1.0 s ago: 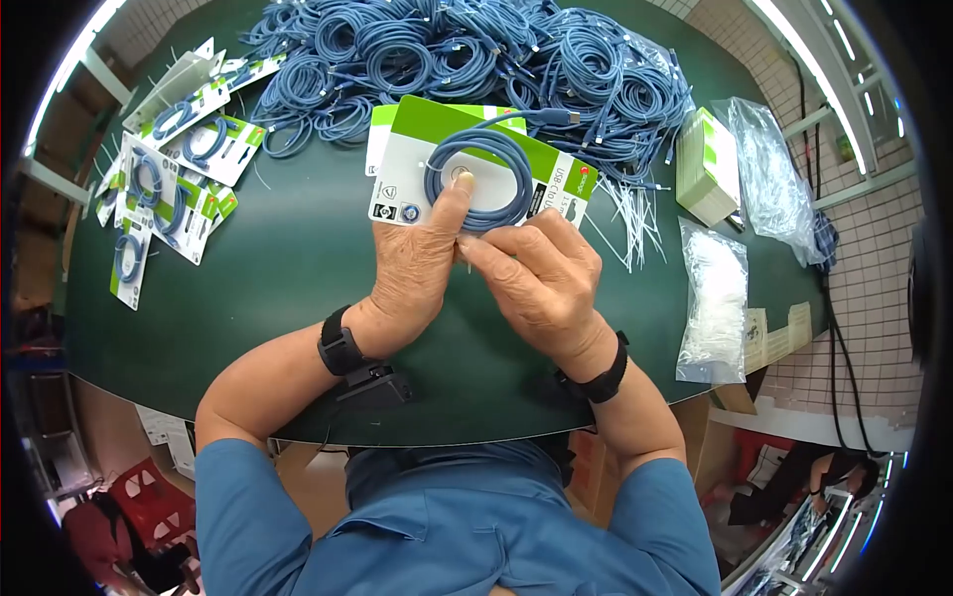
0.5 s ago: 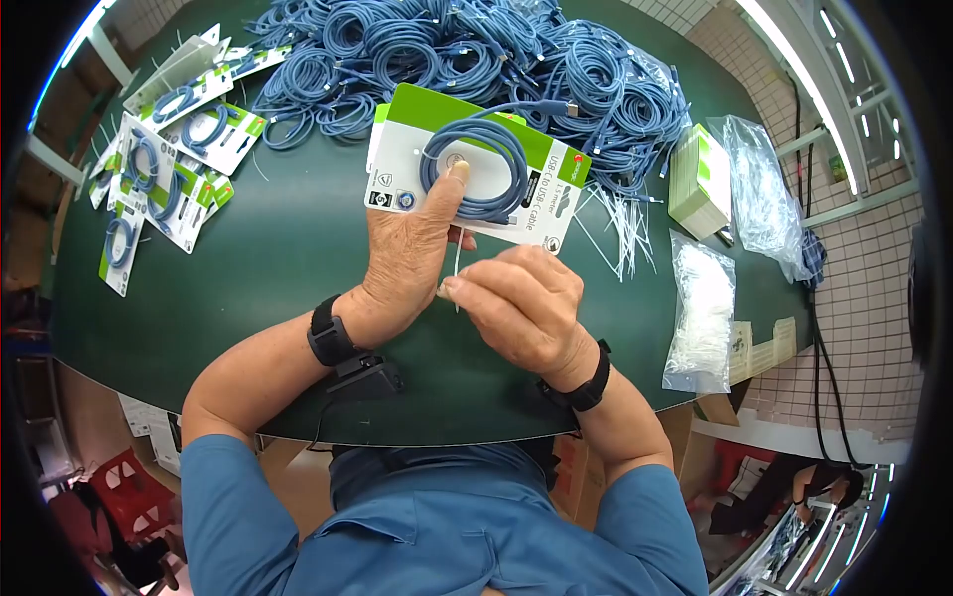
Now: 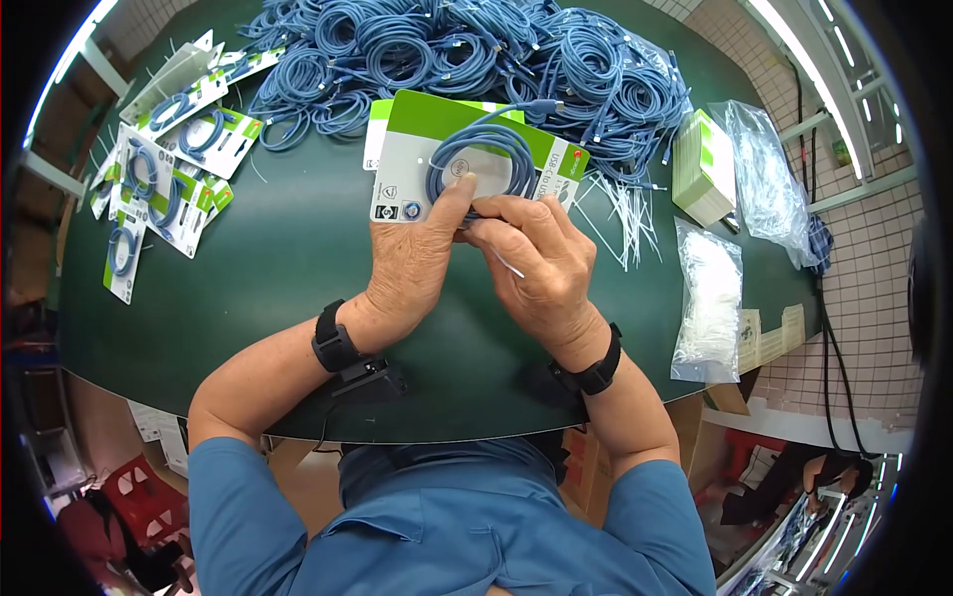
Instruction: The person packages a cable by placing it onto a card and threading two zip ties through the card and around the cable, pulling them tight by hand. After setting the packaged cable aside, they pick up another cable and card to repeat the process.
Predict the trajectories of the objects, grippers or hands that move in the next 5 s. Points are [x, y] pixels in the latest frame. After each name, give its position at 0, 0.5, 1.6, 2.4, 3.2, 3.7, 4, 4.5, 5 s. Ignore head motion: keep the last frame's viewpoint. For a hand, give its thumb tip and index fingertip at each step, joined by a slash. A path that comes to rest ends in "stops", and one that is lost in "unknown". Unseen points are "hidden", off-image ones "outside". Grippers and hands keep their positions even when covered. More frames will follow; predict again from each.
green and white packaging card: [476, 161] [486, 173] [497, 152] [507, 166] [500, 161] [499, 155] [497, 156] [497, 170] [505, 178]
coiled blue USB cable: [481, 171] [493, 180] [497, 162] [507, 179] [504, 179] [507, 180] [505, 180] [511, 186] [509, 190]
white zip tie: [502, 261] [492, 254] [494, 281] [529, 208] [515, 216] [494, 238] stops
left hand: [468, 182]/[462, 165] [473, 188]/[469, 167] [479, 166]/[473, 140] [489, 180]/[488, 155] [483, 186]/[485, 172] [484, 188]/[490, 172] [484, 184]/[492, 169] [492, 203]/[501, 194] [492, 204]/[499, 197]
right hand: [484, 235]/[484, 225] [488, 241]/[489, 229] [489, 252]/[492, 246] [502, 226]/[524, 212] [508, 247]/[492, 229] [511, 242]/[510, 241] [516, 233]/[521, 229] [507, 222]/[508, 219] [512, 235]/[505, 222]

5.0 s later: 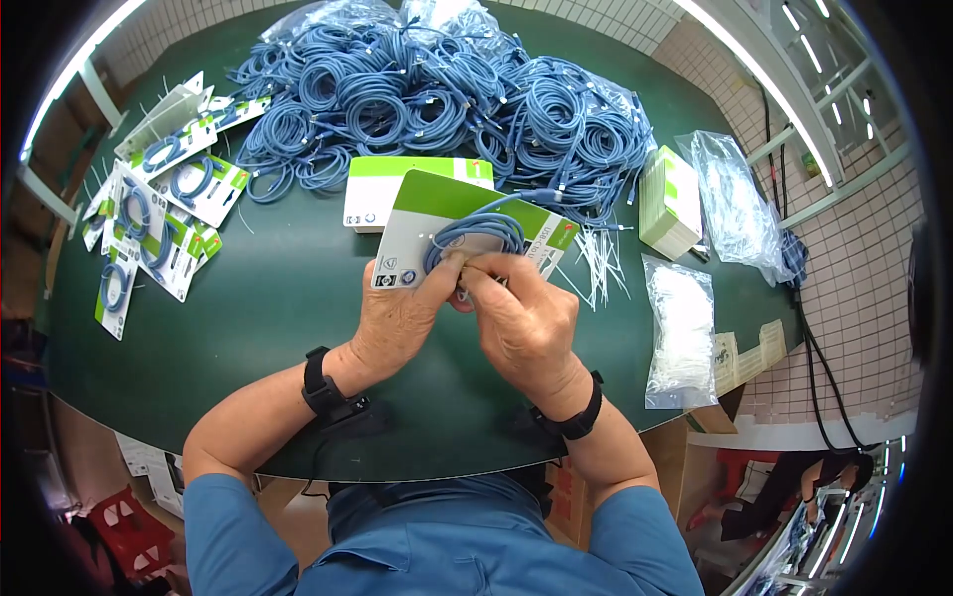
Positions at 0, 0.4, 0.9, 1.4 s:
green and white packaging card: [471, 235] [470, 223] [509, 285] [515, 300]
coiled blue USB cable: [475, 246] [467, 235] [501, 304] [506, 322]
white zip tie: [462, 292] [455, 271] [481, 325] [492, 336]
left hand: [459, 260]/[466, 253] [452, 238]/[457, 227] [488, 298]/[490, 277] [494, 318]/[494, 289]
right hand: [479, 287]/[471, 277] [556, 252]/[561, 246] [550, 275]/[538, 248] [543, 275]/[515, 249]

